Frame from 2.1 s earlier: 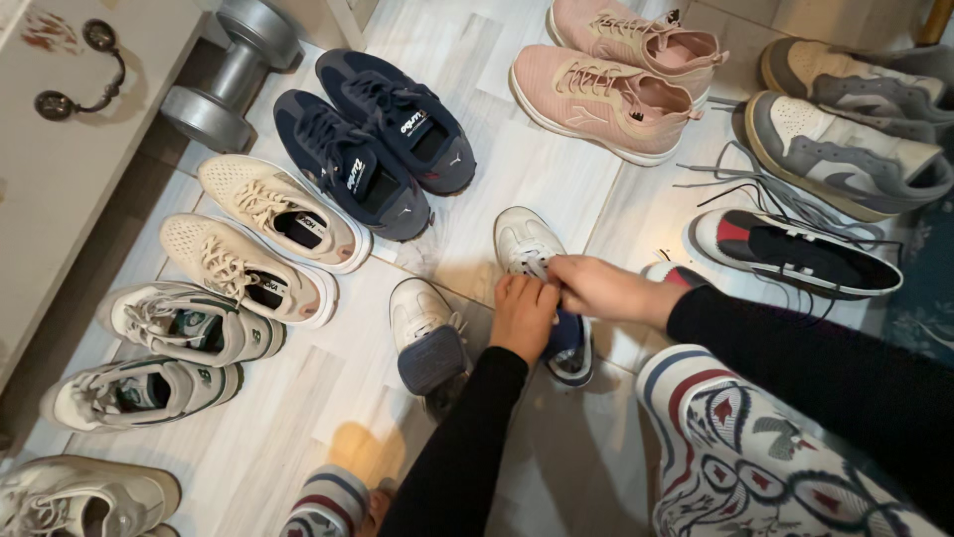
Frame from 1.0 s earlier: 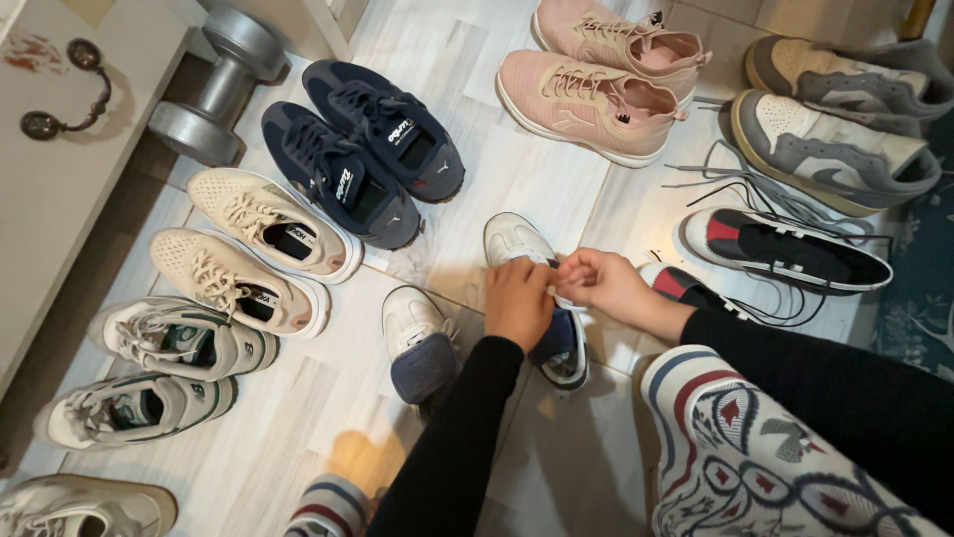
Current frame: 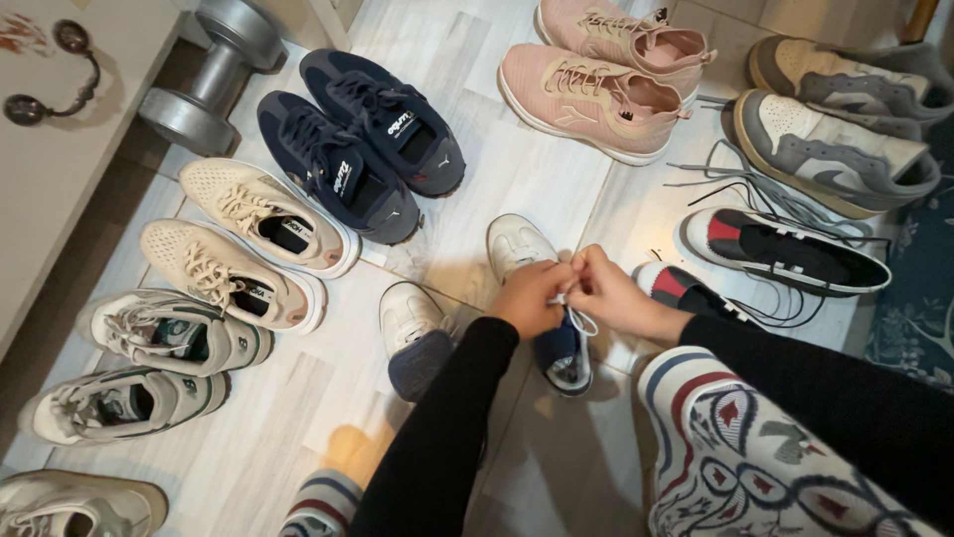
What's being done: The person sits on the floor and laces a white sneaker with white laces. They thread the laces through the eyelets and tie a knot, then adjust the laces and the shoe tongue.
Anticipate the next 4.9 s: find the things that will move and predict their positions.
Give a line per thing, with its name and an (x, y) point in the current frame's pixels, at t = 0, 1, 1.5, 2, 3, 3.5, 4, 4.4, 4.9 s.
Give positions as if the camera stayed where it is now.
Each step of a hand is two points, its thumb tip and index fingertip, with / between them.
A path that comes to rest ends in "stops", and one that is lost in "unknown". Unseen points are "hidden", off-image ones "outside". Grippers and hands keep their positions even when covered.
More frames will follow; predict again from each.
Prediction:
white shoelace: (568, 303) (566, 296) (568, 302) (570, 300) (578, 289) (574, 300) (573, 290) (573, 295) (573, 273)
left hand: (560, 311)/(561, 289) (551, 301)/(560, 282) (559, 299)/(572, 283) (559, 299)/(560, 284) (566, 304)/(574, 290) (563, 307)/(580, 282) (555, 288)/(560, 279) stops
right hand: (568, 294)/(575, 272) (574, 296)/(577, 291) (573, 296)/(572, 291) (581, 281)/(572, 287) (584, 287)/(588, 283) (580, 296)/(585, 293) (581, 284)/(576, 269) (572, 284)/(575, 275) (582, 251)/(585, 250)

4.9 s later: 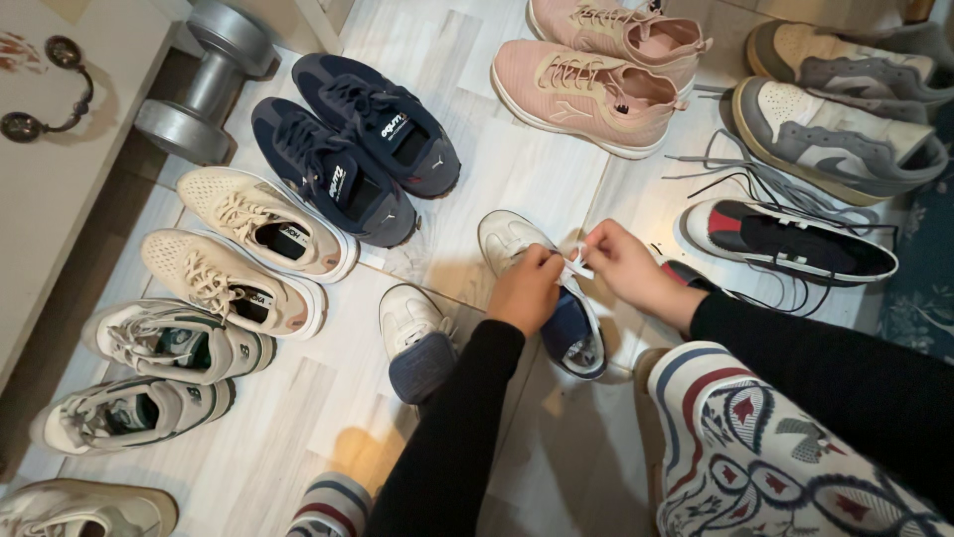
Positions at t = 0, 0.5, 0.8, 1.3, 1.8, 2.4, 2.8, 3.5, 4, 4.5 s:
left hand: (555, 279)/(560, 270) (548, 275)/(551, 260) (552, 271)/(550, 261) (542, 277)/(541, 266) (534, 256)/(537, 256) (573, 286)/(568, 267) (570, 276)/(570, 259) (518, 257)/(523, 249) (541, 273)/(541, 260) (545, 279)/(548, 266)
right hand: (579, 246)/(582, 245) (610, 240)/(597, 216) (566, 278)/(566, 268) (616, 223)/(603, 222) (565, 306)/(558, 276) (589, 267)/(580, 284) (590, 251)/(589, 246) (574, 300)/(558, 269) (568, 304)/(565, 297) (573, 280)/(564, 255)

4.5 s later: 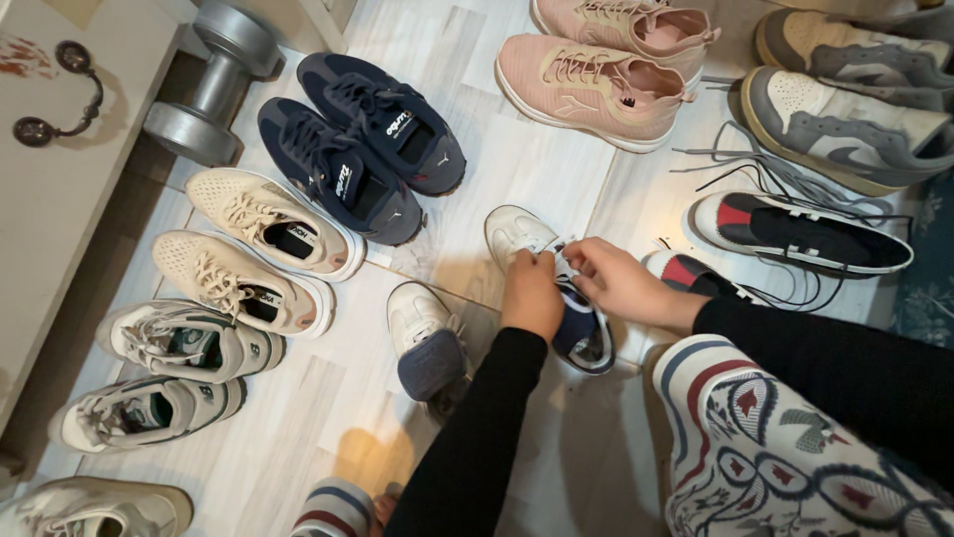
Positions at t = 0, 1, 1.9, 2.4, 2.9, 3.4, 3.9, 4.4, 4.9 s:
white shoelace: (559, 261) (559, 276) (568, 284) (572, 270) (577, 265) (575, 273) (557, 271) (558, 262) (540, 264)
left hand: (547, 278)/(550, 265) (542, 307)/(544, 311) (551, 297)/(552, 275) (559, 292)/(563, 275) (550, 302)/(563, 280) (549, 300)/(560, 269) (544, 273)/(558, 250) (533, 266)/(554, 219) (468, 214)/(457, 159)
right hand: (575, 279)/(566, 254) (585, 280)/(585, 271) (571, 268)/(572, 273) (589, 241)/(590, 240) (683, 142)/(691, 142) (732, 133)/(735, 127) (575, 304)/(559, 274) (576, 293)/(573, 286) (592, 292)/(609, 301)

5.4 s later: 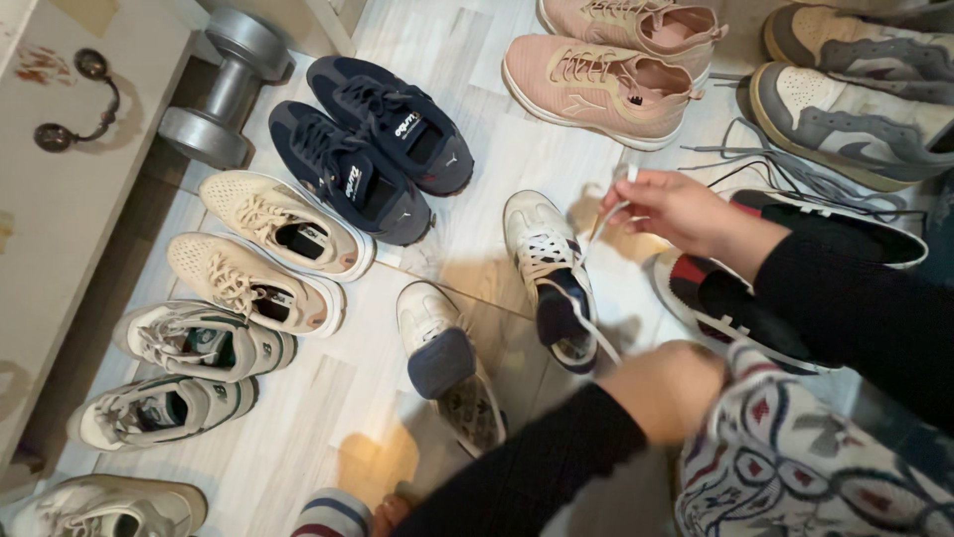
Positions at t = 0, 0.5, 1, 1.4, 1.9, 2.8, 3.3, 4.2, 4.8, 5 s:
left hand: (710, 396)/(708, 385) (516, 262)/(510, 256) (567, 297)/(540, 287) (567, 309)/(559, 305) (550, 294)/(535, 273) (537, 265)/(535, 262) (539, 269)/(536, 262) (548, 285)/(545, 275) (558, 279)/(553, 274) (551, 295)/(547, 280)
right hand: (624, 182)/(611, 199) (616, 336)/(592, 333) (589, 273)/(579, 261) (583, 287)/(566, 256) (594, 285)/(596, 263) (577, 270)/(582, 269) (588, 266)/(593, 261) (579, 294)/(589, 269) (587, 297)/(596, 278) (588, 295)/(598, 278)

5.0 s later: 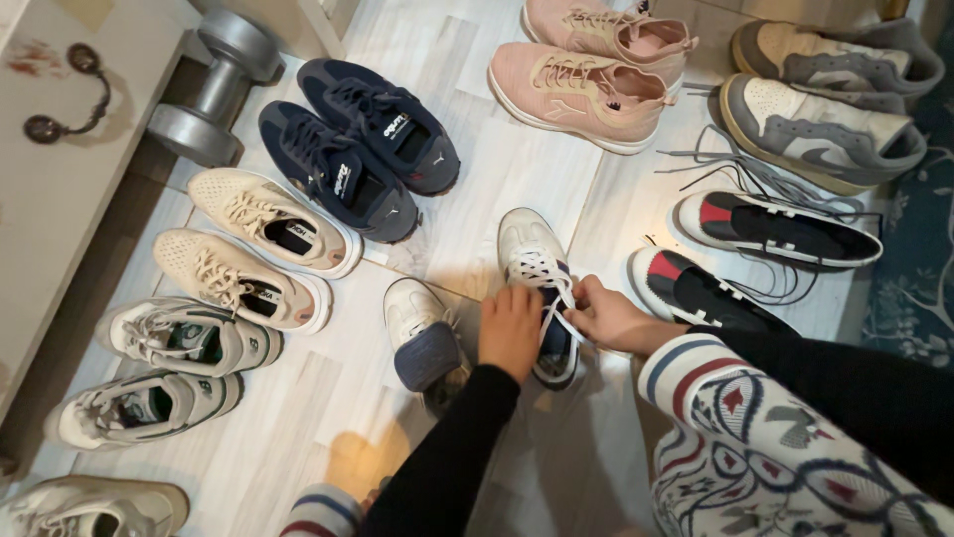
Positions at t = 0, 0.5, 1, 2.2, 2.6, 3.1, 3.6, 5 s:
white sneaker with navy tongue: (540, 295) (538, 303) (528, 278) (533, 271) (538, 277) (533, 280) (534, 279) (541, 273)
left hand: (533, 314)/(530, 298) (562, 348)/(557, 341) (496, 307)/(492, 307) (509, 295)/(505, 275) (518, 293)/(511, 279) (512, 296)/(508, 276) (510, 295)/(509, 278) (516, 303)/(517, 277)
right hand: (570, 314)/(580, 296) (563, 296)/(571, 296) (570, 275)/(575, 275) (588, 296)/(567, 274) (568, 307)/(566, 290) (590, 288)/(575, 283) (583, 298)/(563, 277) (569, 308)/(569, 290)

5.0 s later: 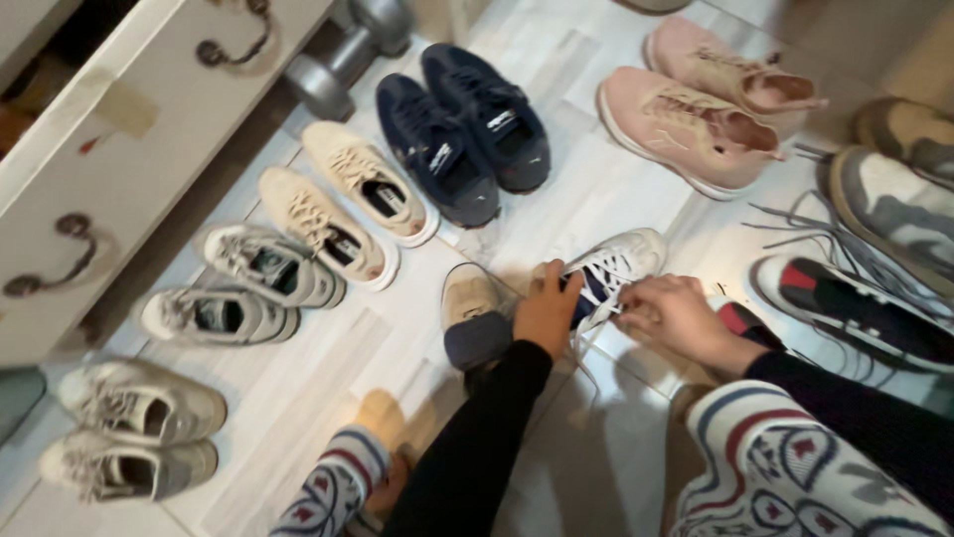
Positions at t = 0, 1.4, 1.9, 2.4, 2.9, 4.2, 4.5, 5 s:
white sneaker with navy tongue: (601, 280) (685, 291) (767, 320) (742, 349) (754, 314) (746, 307) (784, 331) (706, 274)
white shoelace: (607, 283) (722, 294) (794, 324) (766, 361) (787, 345) (774, 325) (813, 335) (695, 248)
left hand: (565, 303)/(574, 278) (589, 349)/(629, 265) (584, 380)/(685, 312) (507, 414)/(611, 358) (499, 399)/(611, 318) (617, 356)/(615, 340) (629, 389)/(641, 360) (603, 365)/(619, 345)
right hand: (621, 321)/(625, 303) (722, 359)/(750, 355) (814, 410)/(800, 380) (817, 446)/(782, 406) (778, 442)/(778, 416) (779, 368)/(857, 292) (893, 359)/outside (751, 268)/(763, 254)

